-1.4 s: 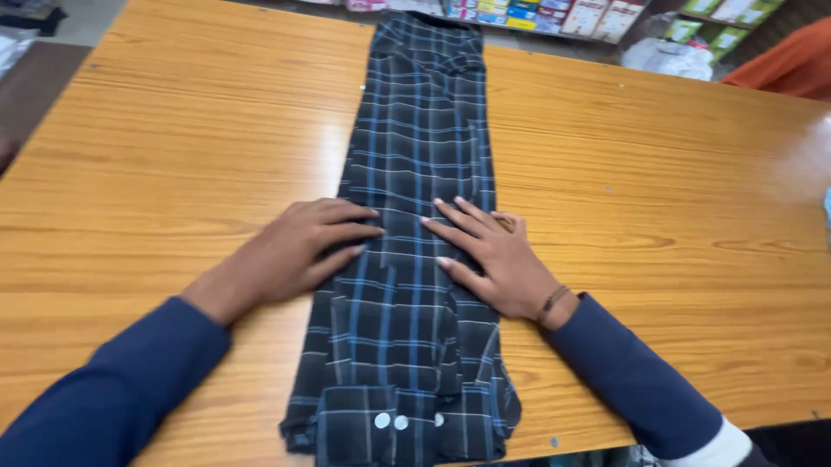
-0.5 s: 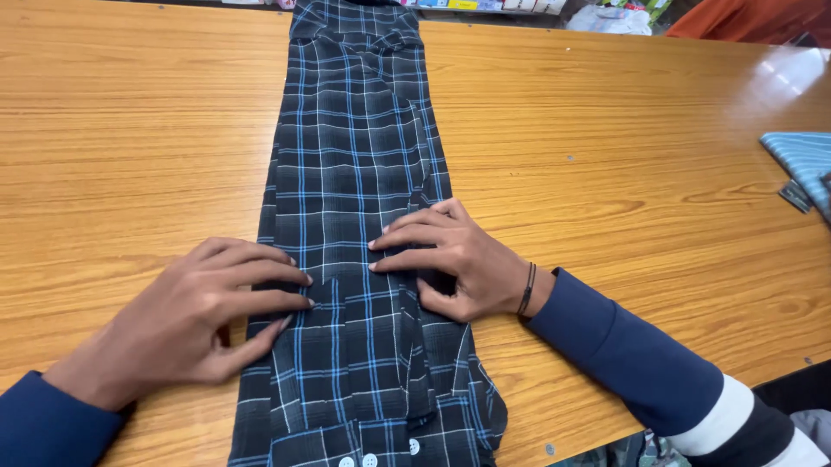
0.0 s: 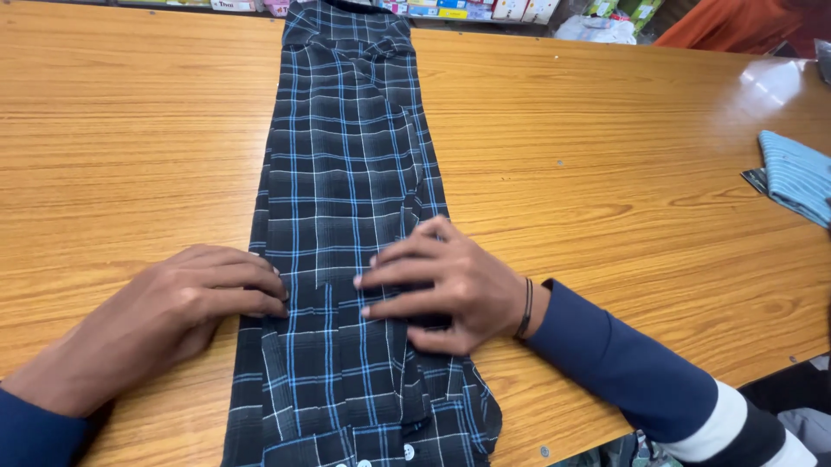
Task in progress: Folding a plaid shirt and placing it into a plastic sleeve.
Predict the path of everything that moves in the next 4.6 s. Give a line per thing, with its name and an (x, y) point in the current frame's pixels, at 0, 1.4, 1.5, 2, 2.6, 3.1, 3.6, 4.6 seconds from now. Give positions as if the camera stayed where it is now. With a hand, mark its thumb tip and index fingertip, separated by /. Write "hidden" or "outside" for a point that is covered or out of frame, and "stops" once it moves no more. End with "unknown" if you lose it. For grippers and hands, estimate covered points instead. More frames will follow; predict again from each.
black and blue plaid shirt: (351, 214) (355, 217) (356, 218) (355, 222) (355, 229) (353, 249) (326, 221) (324, 224)
left hand: (243, 313)/(276, 307) (240, 288)/(269, 286) (231, 288)/(266, 288) (234, 306)/(284, 276) (300, 443)/(332, 406) outside/(342, 451) (264, 196)/(273, 210) (289, 197)/(286, 189)
right hand: (407, 329)/(370, 313) (383, 447)/(359, 454) (384, 454)/(355, 459) (407, 372)/(362, 342) (447, 431)/(369, 339) (456, 466)/(411, 431) (403, 188)/(391, 196) (378, 201)/(378, 169)

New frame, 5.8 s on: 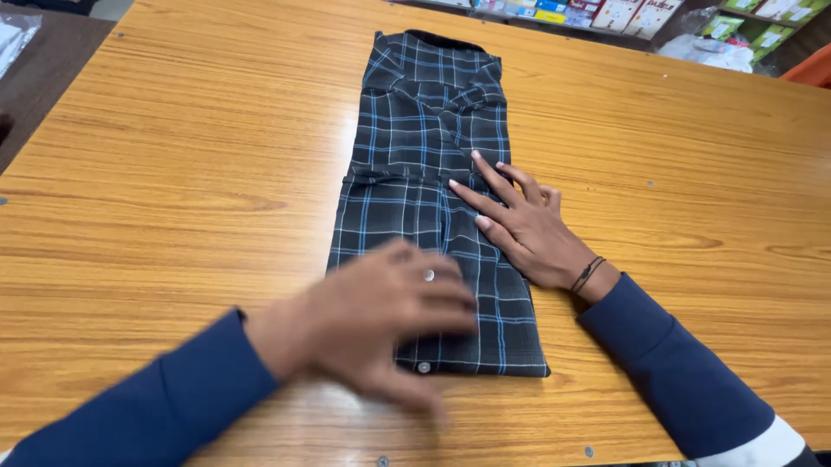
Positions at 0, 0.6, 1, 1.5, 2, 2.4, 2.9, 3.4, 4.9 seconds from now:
black and blue plaid shirt: (435, 208) (415, 218) (425, 182) (403, 197) (406, 176) (406, 180) (409, 174) (418, 182) (419, 170)
left hand: (447, 383)/(462, 305) (402, 267)/(399, 254) (456, 57)/(464, 63) (428, 116)/(446, 109) (403, 244)/(407, 174) (373, 241)/(385, 158) (391, 286)/(421, 220) (332, 226)/(379, 212) (354, 254)/(388, 215)
right hand: (480, 222)/(456, 189) (491, 397)/(410, 268) (422, 281)/(405, 249) (474, 209)/(472, 247) (495, 195)/(492, 180) (473, 211)/(473, 172) (474, 215)/(467, 160) (481, 234)/(473, 190) (456, 270)/(433, 218)

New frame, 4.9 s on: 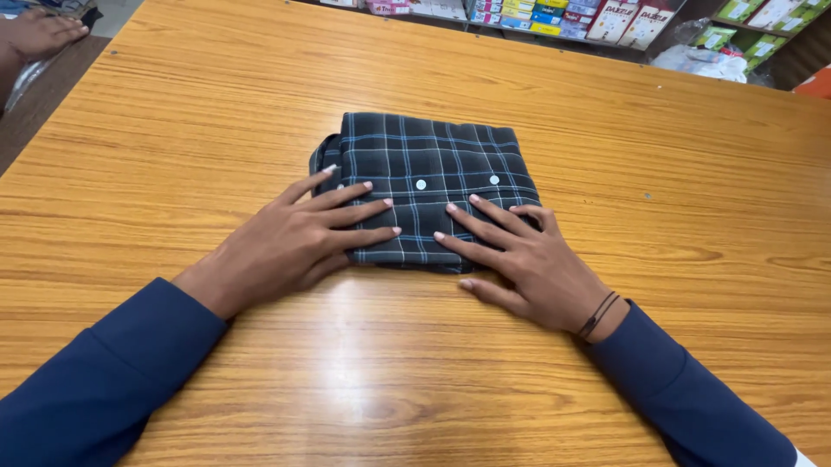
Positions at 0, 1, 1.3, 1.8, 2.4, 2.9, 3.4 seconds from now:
black and blue plaid shirt: (426, 189) (426, 182) (433, 178) (422, 180) (406, 194) (434, 223) (434, 231)
left hand: (361, 273)/(395, 234) (350, 249)/(378, 215) (359, 238)/(395, 202) (344, 209)/(369, 182) (347, 199)/(355, 176) (371, 226)/(374, 169) (366, 200)/(359, 189)
right hand: (463, 290)/(440, 237) (480, 271)/(458, 225) (484, 262)/(463, 223) (479, 279)/(469, 219) (490, 264)/(473, 226) (513, 220)/(501, 216) (496, 200)/(491, 195)

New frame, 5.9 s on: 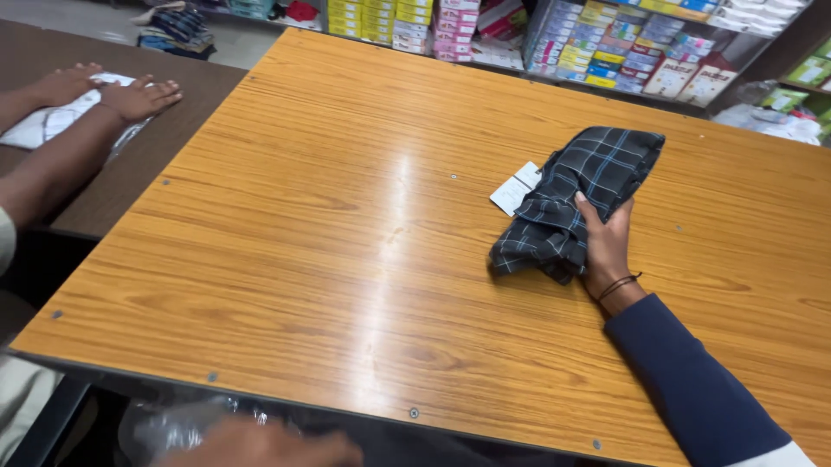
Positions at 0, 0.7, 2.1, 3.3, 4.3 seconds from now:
black and blue plaid shirt: (580, 201) (619, 191) (525, 216) (601, 164) (577, 162)
clear plastic sleeve: (188, 431) (353, 225) (369, 263) hidden (335, 213)
right hand: (577, 197)/(612, 177) (617, 189)/(645, 168) (542, 226)/(495, 206) (626, 208)/(611, 142) (629, 205)/(597, 148)

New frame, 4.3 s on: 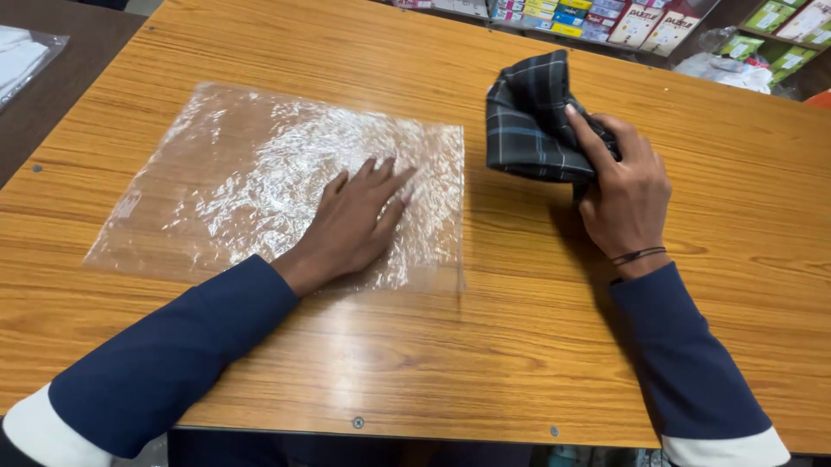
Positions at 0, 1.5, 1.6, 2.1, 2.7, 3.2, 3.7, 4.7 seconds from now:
black and blue plaid shirt: (552, 127) (511, 186) (516, 170) (479, 173) (467, 151) (433, 117) (439, 119) (442, 149)
clear plastic sleeve: (292, 188) (516, 117) (514, 124) (476, 140) (463, 141) (434, 139) (438, 142) (436, 151)
left hand: (406, 208)/(413, 175) (485, 240)/(455, 135) (479, 221)/(457, 134) (425, 191)/(404, 141) (420, 247)/(418, 255) (364, 205)/(368, 209) (352, 221)/(357, 204) (347, 179)/(351, 182)
right hand: (607, 173)/(573, 110) (545, 183)/(525, 167) (557, 179)/(532, 156) (510, 193)/(523, 147) (478, 213)/(477, 190) (450, 174)/(452, 128) (505, 269)/(513, 234) (531, 223)/(527, 220)

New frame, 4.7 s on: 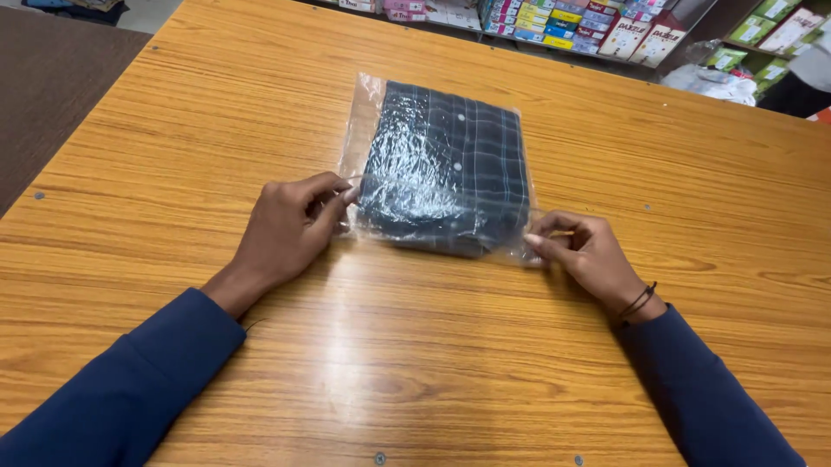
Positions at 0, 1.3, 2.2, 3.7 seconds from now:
black and blue plaid shirt: (445, 166) (438, 288) (423, 243) (404, 230)
clear plastic sleeve: (439, 169) (426, 293) (407, 248) (394, 241)
left hand: (351, 199)/(354, 201) (310, 187)/(326, 184) (404, 245)/(383, 171) (315, 181)/(284, 178)
right hand: (534, 239)/(531, 236) (531, 225)/(525, 209) (526, 243)/(516, 179) (503, 246)/(502, 193)

